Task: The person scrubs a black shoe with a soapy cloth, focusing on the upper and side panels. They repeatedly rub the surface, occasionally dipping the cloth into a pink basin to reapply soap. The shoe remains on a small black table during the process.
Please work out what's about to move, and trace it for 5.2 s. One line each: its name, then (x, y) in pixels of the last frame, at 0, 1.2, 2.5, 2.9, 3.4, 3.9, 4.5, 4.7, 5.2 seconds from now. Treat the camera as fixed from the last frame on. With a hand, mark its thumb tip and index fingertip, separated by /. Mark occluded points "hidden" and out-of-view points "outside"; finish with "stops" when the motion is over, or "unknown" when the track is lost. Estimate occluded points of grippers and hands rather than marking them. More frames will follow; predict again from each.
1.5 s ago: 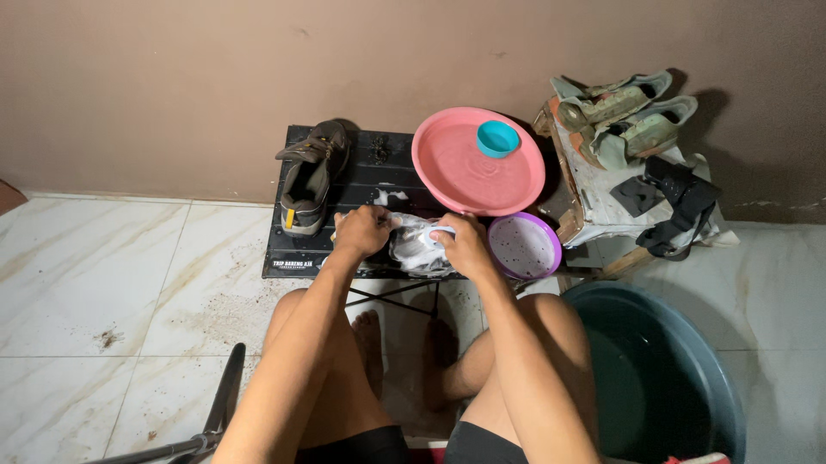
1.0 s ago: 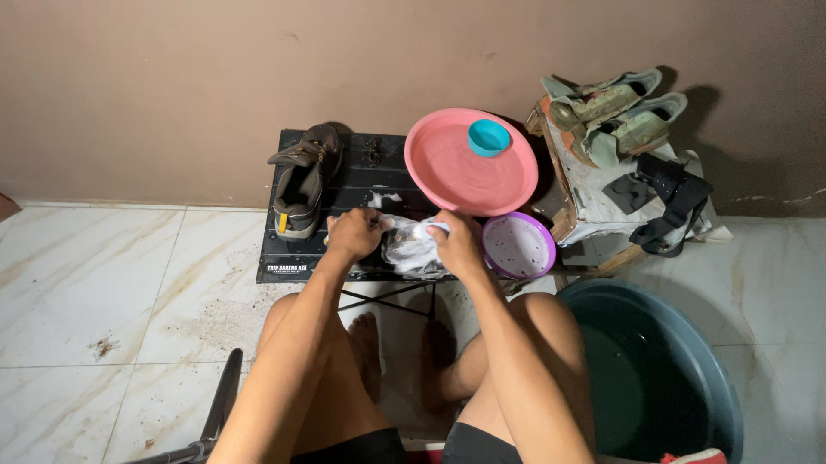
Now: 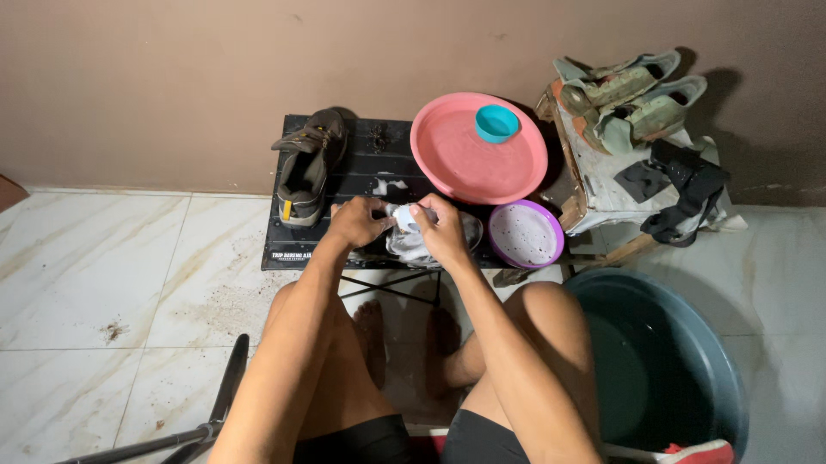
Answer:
white scrub brush: (409, 217) (423, 209) (403, 209) (424, 208) (406, 211) (397, 238) (401, 217) (393, 246) (398, 255)
left hand: (392, 219)/(391, 211) (399, 229)/(393, 207) (400, 231)/(394, 209) (404, 262)/(390, 210) (391, 253)/(392, 205) (391, 248)/(386, 217) (390, 253)/(388, 223) (387, 251)/(380, 222) (387, 252)/(379, 225)
right hand: (413, 208)/(414, 212) (425, 192)/(427, 198) (412, 188)/(410, 200) (414, 204)/(423, 202) (389, 228)/(406, 183) (393, 260)/(381, 205) (387, 238)/(400, 186) (385, 268)/(382, 218) (389, 278)/(389, 240)

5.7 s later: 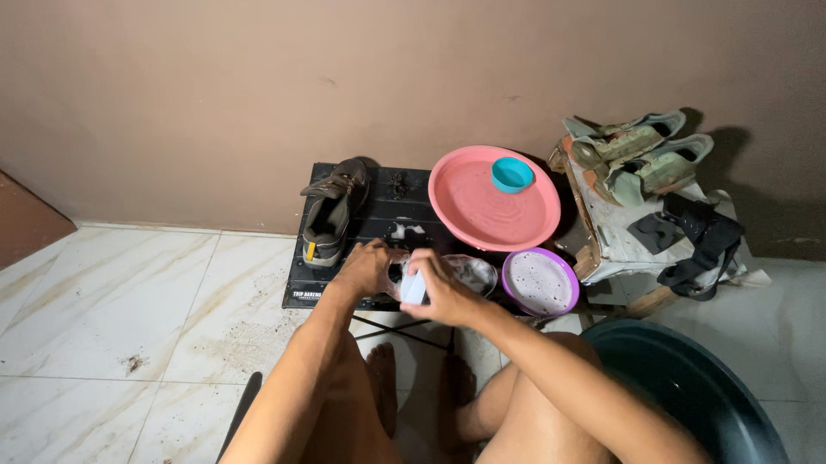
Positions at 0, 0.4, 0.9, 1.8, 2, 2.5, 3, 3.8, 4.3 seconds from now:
white scrub brush: (413, 285) (418, 255) (410, 281) (420, 268) (416, 303) (416, 281) (415, 263) (413, 299) (415, 309)
right hand: (402, 308)/(411, 276) (402, 267)/(423, 243) (402, 304)/(413, 276) (406, 282)/(425, 261) (407, 327)/(414, 301) (404, 301)/(418, 279) (398, 277)/(417, 257) (406, 318)/(412, 297) (409, 329)/(412, 309)

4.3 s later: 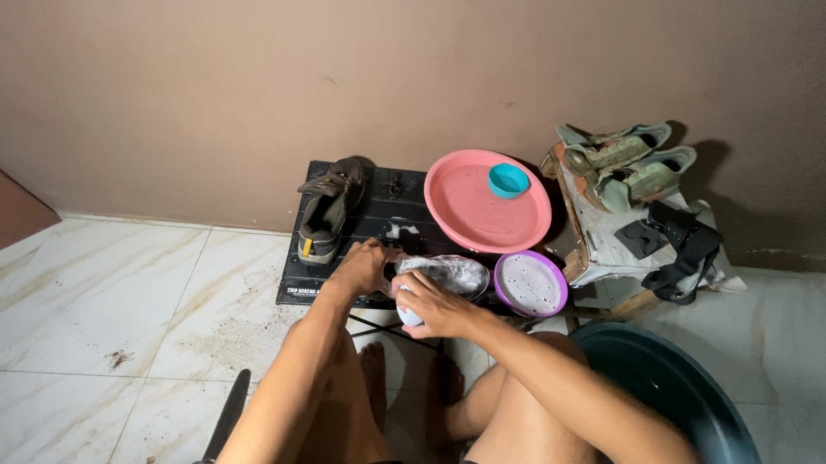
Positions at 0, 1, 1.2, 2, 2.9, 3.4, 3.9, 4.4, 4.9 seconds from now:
white scrub brush: (409, 308) (410, 264) (407, 306) (410, 302) (418, 262) (416, 294) (523, 272) (527, 290) (530, 271)
left hand: (394, 294)/(391, 268) (396, 298)/(393, 269) (394, 292)/(391, 268) (395, 295)/(393, 266) (398, 298)/(398, 265) (401, 304)/(402, 260) (402, 296)/(407, 254) (409, 275)/(398, 250) (425, 267)/(420, 233)
right hand: (403, 327)/(406, 308) (395, 274)/(415, 258) (396, 331)/(409, 305) (400, 325)/(412, 300) (404, 272)/(422, 255) (402, 317)/(419, 294) (512, 241)/(541, 268) (512, 262)/(535, 272) (524, 262)/(537, 270)

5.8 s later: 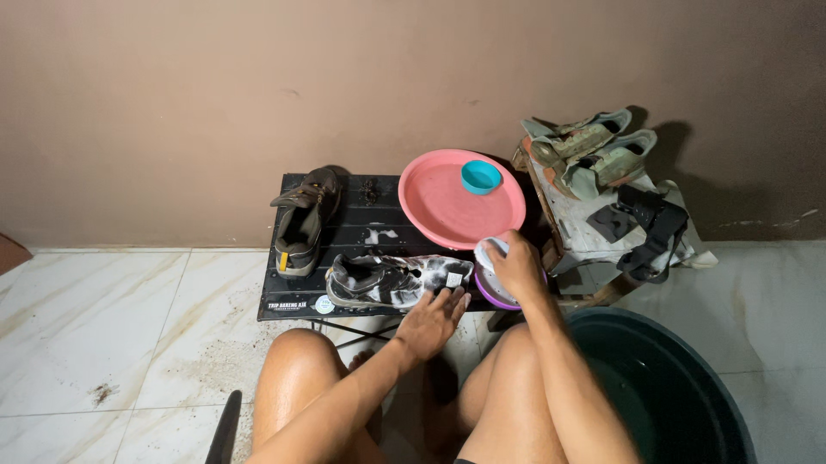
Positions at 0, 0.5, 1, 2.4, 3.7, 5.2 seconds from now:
soapy black shoe: (398, 282) (396, 284) (395, 284) (398, 285) (409, 302) (413, 297)
white scrub brush: (490, 253) (449, 261) (442, 275) (452, 271) (410, 255) (402, 238)
left hand: (444, 324)/(466, 296) (450, 330)/(468, 299) (445, 325)/(461, 299) (437, 260)/(435, 254) (398, 229)/(396, 234) (389, 214)/(400, 214)
right hand: (485, 242)/(497, 244) (443, 256)/(452, 257) (435, 276)/(441, 275) (451, 268)/(455, 273) (403, 257)/(410, 259) (399, 227)/(398, 236)

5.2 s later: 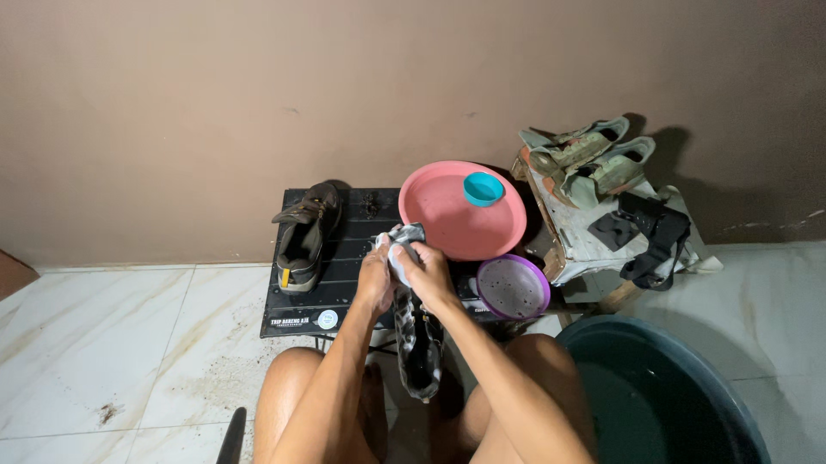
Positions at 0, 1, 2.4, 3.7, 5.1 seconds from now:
white scrub brush: (401, 260) (428, 235) (420, 269) (435, 239) (416, 271)
left hand: (388, 235)/(399, 234) (413, 263)/(422, 249) (407, 251)/(403, 236) (424, 261)/(424, 250) (403, 250)/(415, 255)
right hand: (397, 249)/(397, 258) (428, 221)/(431, 237) (428, 253)/(423, 268) (451, 214)/(444, 235) (422, 249)/(413, 268)

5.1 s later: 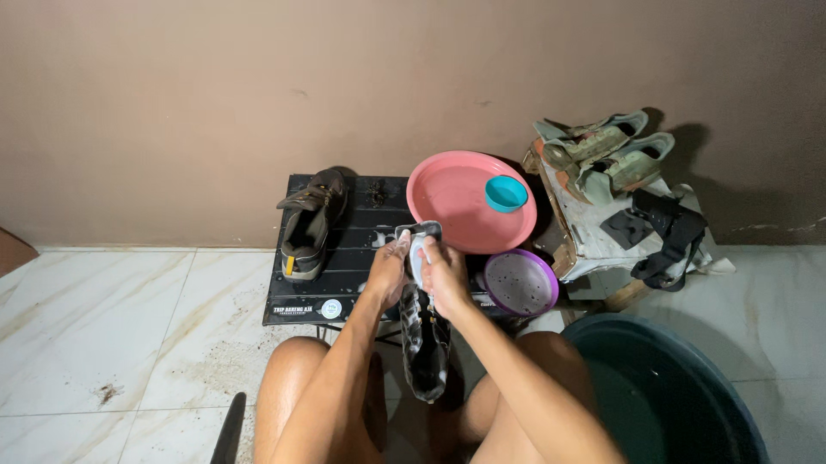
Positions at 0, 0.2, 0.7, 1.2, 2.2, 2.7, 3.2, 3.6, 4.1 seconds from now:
white scrub brush: (421, 258) (415, 268) (410, 264) (420, 225) (427, 239) (421, 238) (417, 241) (419, 275) (417, 267)
left hand: (409, 237)/(420, 243) (399, 227)/(416, 234) (376, 228)/(409, 232) (395, 219)/(408, 216) (412, 237)/(419, 224) (411, 239)/(420, 227) (409, 238)/(419, 228) (404, 229)/(408, 224) (406, 234)/(412, 231)
right hand: (428, 236)/(419, 254) (420, 247)/(412, 265) (423, 232)/(414, 250) (436, 206)/(423, 222) (440, 215)/(429, 232) (433, 212)/(422, 232) (426, 217)/(417, 237) (410, 270)/(421, 284) (409, 261)/(421, 277)

